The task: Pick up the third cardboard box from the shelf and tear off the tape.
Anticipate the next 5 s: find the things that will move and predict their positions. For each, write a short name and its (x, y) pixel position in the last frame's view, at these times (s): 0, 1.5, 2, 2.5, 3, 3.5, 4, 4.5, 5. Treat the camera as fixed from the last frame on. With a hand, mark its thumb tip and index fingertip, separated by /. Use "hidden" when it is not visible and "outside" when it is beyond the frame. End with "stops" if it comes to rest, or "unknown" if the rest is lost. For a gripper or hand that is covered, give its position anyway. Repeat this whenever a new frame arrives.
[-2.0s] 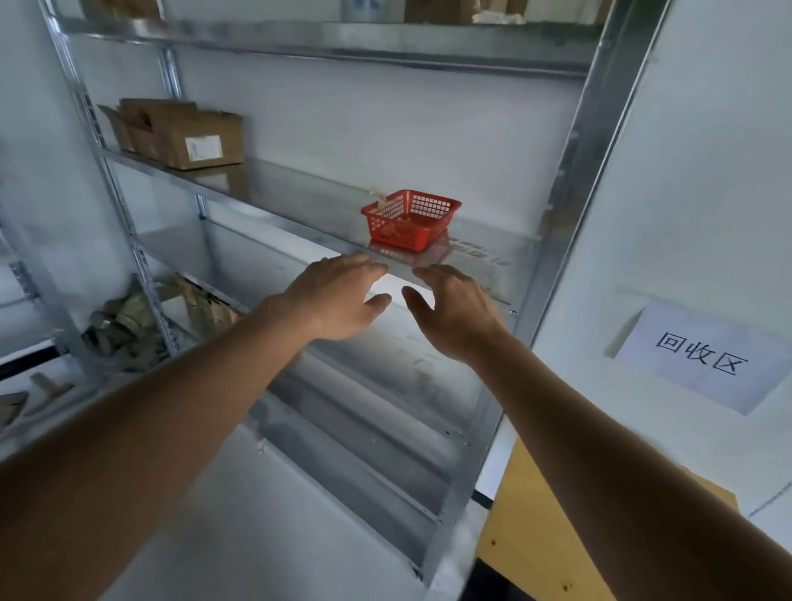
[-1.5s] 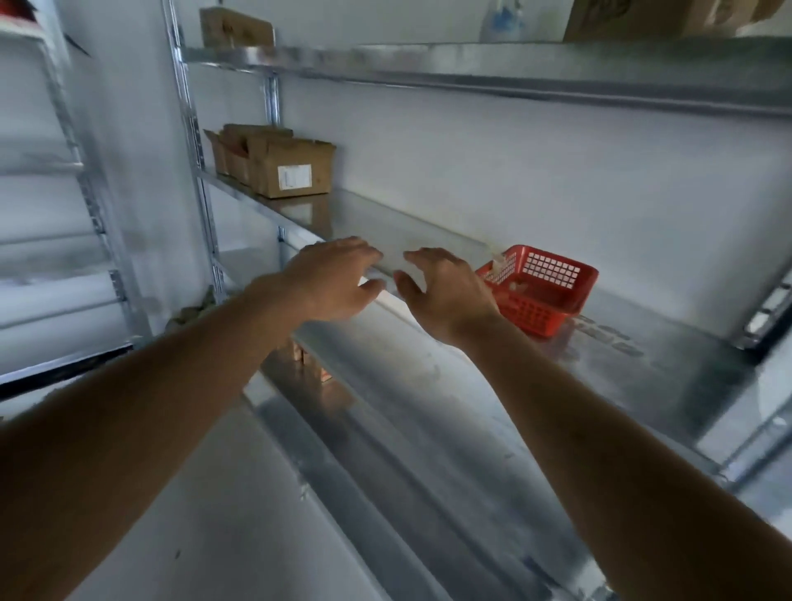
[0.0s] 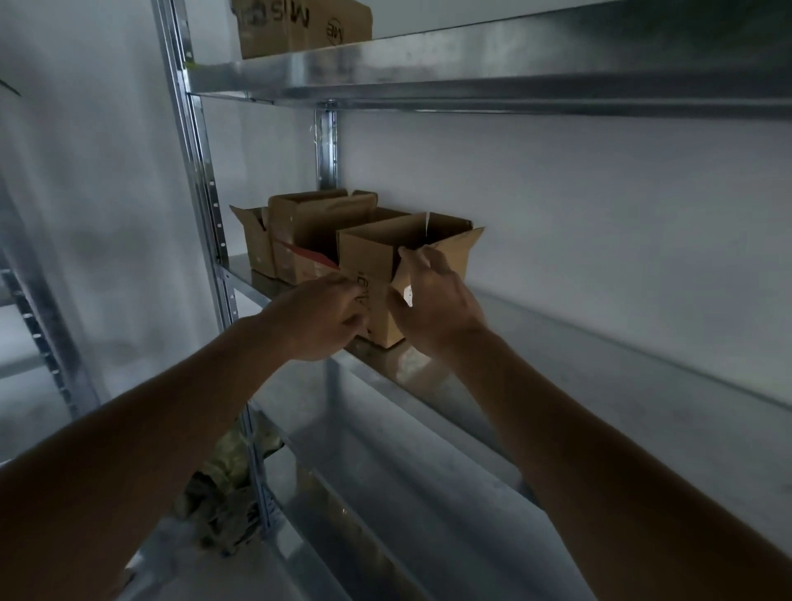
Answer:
small brown Algn cardboard box: (402, 273) (447, 300) (512, 330) (731, 427) outside outside outside outside outside
left hand: (366, 316)/(361, 311) (372, 320)/(386, 300) (424, 331)/(439, 297) (594, 418)/(615, 362) outside outside outside outside outside
right hand: (387, 288)/(403, 245) (441, 313)/(429, 290) (513, 335)/(493, 326) outside/(751, 448) outside outside outside outside outside

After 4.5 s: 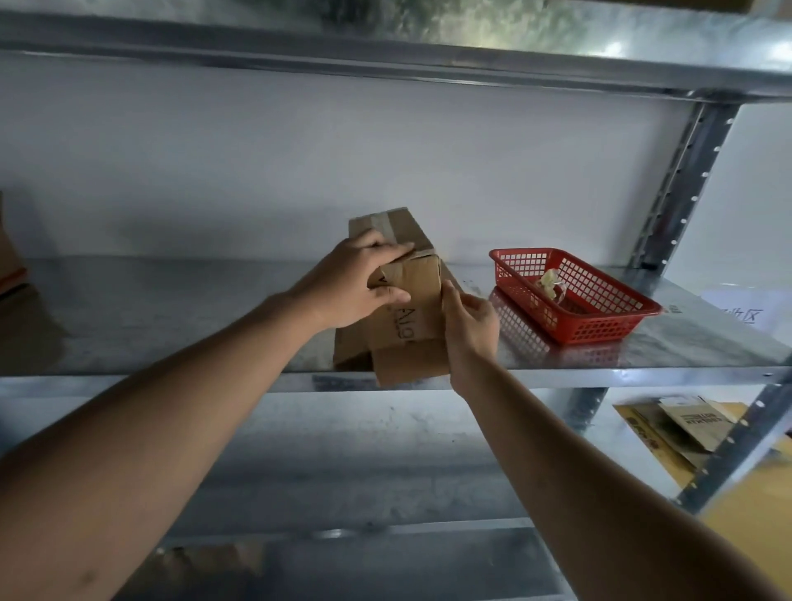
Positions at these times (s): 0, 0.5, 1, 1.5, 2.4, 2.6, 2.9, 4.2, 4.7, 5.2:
small brown Algn cardboard box: (398, 297) (406, 303) (406, 301) (408, 300) (407, 299) (406, 299) (405, 298) (400, 298) (391, 297) (354, 294)
left hand: (405, 296)/(407, 239) (417, 316)/(426, 265) (415, 315)/(425, 264) (420, 314)/(427, 265) (417, 290)/(424, 276) (414, 288)/(426, 274) (413, 291)/(425, 274) (401, 296)/(409, 291) (405, 299)/(410, 286) (405, 312)/(398, 280)
right hand: (447, 282)/(450, 297) (450, 297)/(444, 277) (466, 291)/(448, 286) (472, 276)/(453, 272) (444, 265)/(442, 257) (463, 274)/(443, 276) (457, 282)/(450, 282) (415, 260)/(414, 259) (407, 260)/(419, 248) (419, 260)/(423, 252)

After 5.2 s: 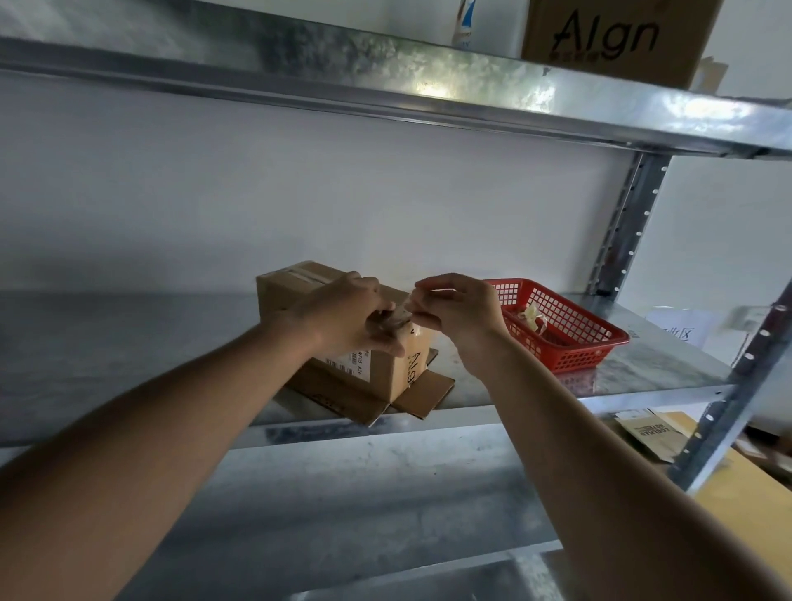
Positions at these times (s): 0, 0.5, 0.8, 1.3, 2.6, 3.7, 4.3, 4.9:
small brown Algn cardboard box: (349, 335) (346, 336) (346, 335) (341, 336) (350, 346) (427, 333) (438, 335) (437, 337)
left hand: (404, 353)/(390, 317) (406, 349)/(390, 313) (395, 353)/(393, 312) (409, 349)/(396, 310) (434, 337)/(407, 311) (508, 321)/(474, 292) (510, 323)/(479, 300) (508, 323)/(480, 302)
right hand: (416, 300)/(419, 291) (414, 303)/(403, 292) (410, 302)/(401, 313) (409, 315)/(402, 304) (466, 322)/(455, 324) (556, 287)/(562, 303) (550, 322)/(548, 315) (547, 324)/(552, 320)

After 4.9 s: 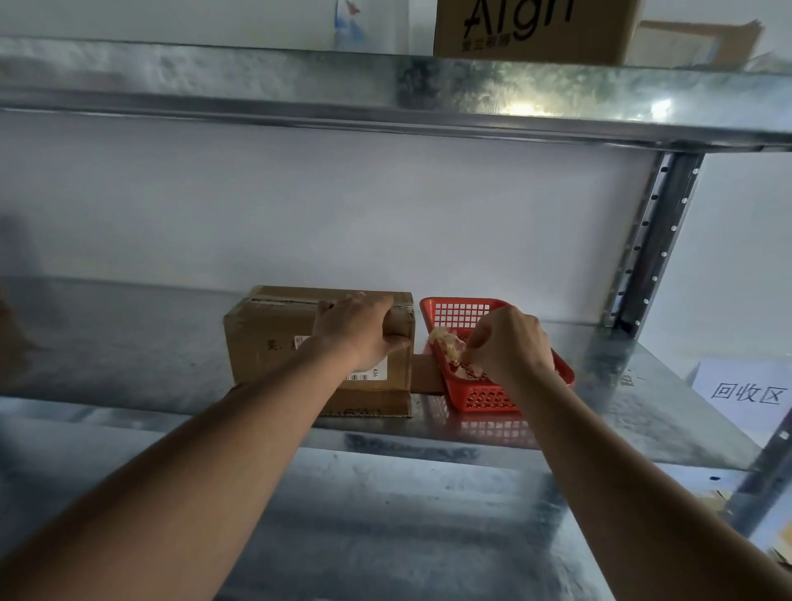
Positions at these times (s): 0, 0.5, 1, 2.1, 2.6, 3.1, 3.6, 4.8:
small brown Algn cardboard box: (322, 348) (323, 348) (325, 348) (325, 347) (326, 348) (325, 348) (323, 353) (252, 339)
left hand: (409, 343)/(387, 316) (408, 341)/(388, 313) (407, 338)/(389, 312) (411, 340)/(392, 309) (411, 340)/(389, 317) (416, 342)/(393, 310) (395, 342)/(388, 316) (275, 303)/(292, 307)
right hand: (465, 350)/(470, 346) (466, 354)/(474, 347) (474, 360)/(474, 333) (446, 339)/(448, 322) (454, 340)/(462, 328) (465, 324)/(465, 321) (414, 322)/(404, 310) (275, 291)/(278, 295)

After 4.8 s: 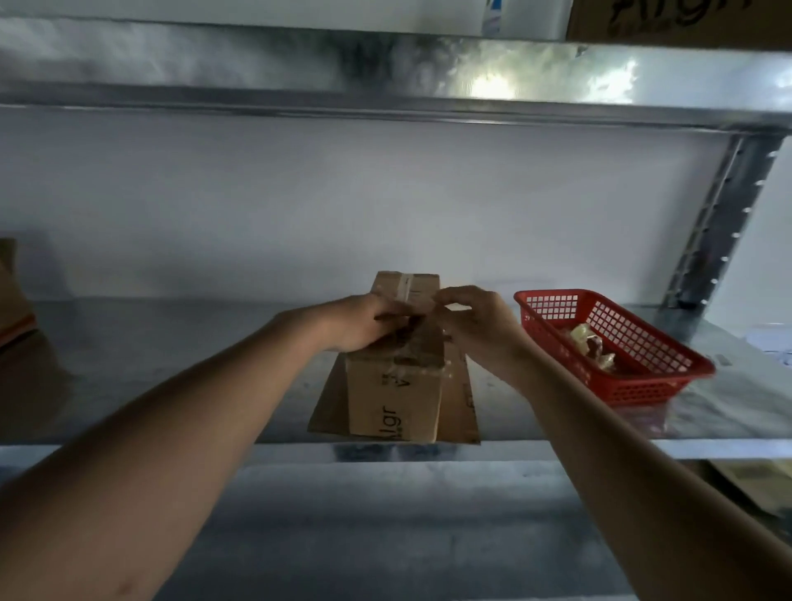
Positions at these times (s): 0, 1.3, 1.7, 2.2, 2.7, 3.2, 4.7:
small brown Algn cardboard box: (398, 357) (421, 357) (422, 355) (414, 354) stops
left hand: (412, 316)/(436, 319) (481, 329)/(424, 320) (486, 332)/(427, 320) (491, 328)/(424, 301) (485, 324)/(425, 303) (479, 323)/(471, 306) (472, 327)/(487, 322)
right hand: (423, 304)/(421, 308) (486, 332)/(485, 314) (496, 334)/(505, 340) (497, 323)/(503, 310) (491, 336)/(500, 348) (495, 335)/(489, 336) (480, 331)/(492, 317)

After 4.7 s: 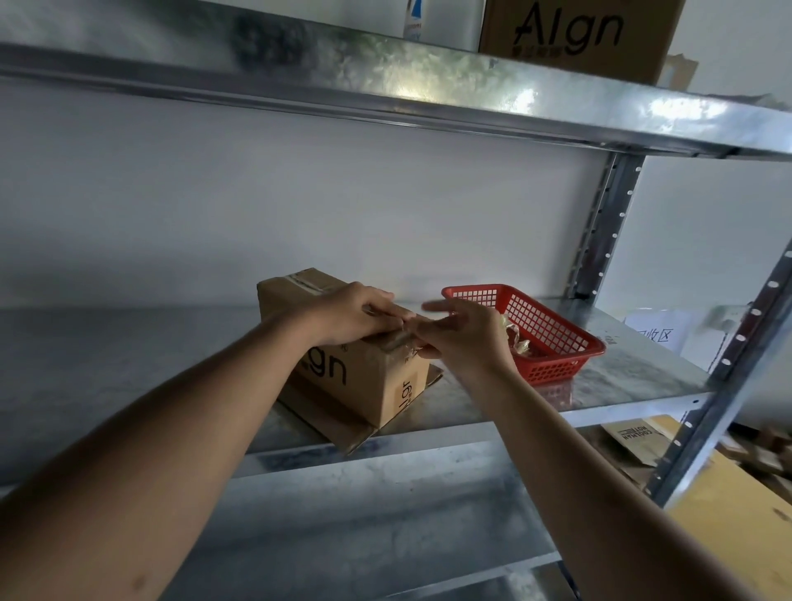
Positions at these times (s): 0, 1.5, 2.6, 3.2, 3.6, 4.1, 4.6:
small brown Algn cardboard box: (346, 349) (341, 350) (339, 350) (335, 351) (334, 351) (308, 359) (302, 360)
left hand: (404, 321)/(418, 316) (404, 318)/(417, 314) (395, 319)/(407, 316) (403, 319)/(417, 318) (402, 316)/(413, 320) (392, 315)/(397, 303) (382, 310)/(388, 298)
right hand: (413, 324)/(423, 311) (399, 336)/(397, 332) (399, 337)/(395, 340) (385, 346)/(389, 341) (390, 339)/(389, 320) (391, 342)/(399, 335) (403, 345)/(391, 338)

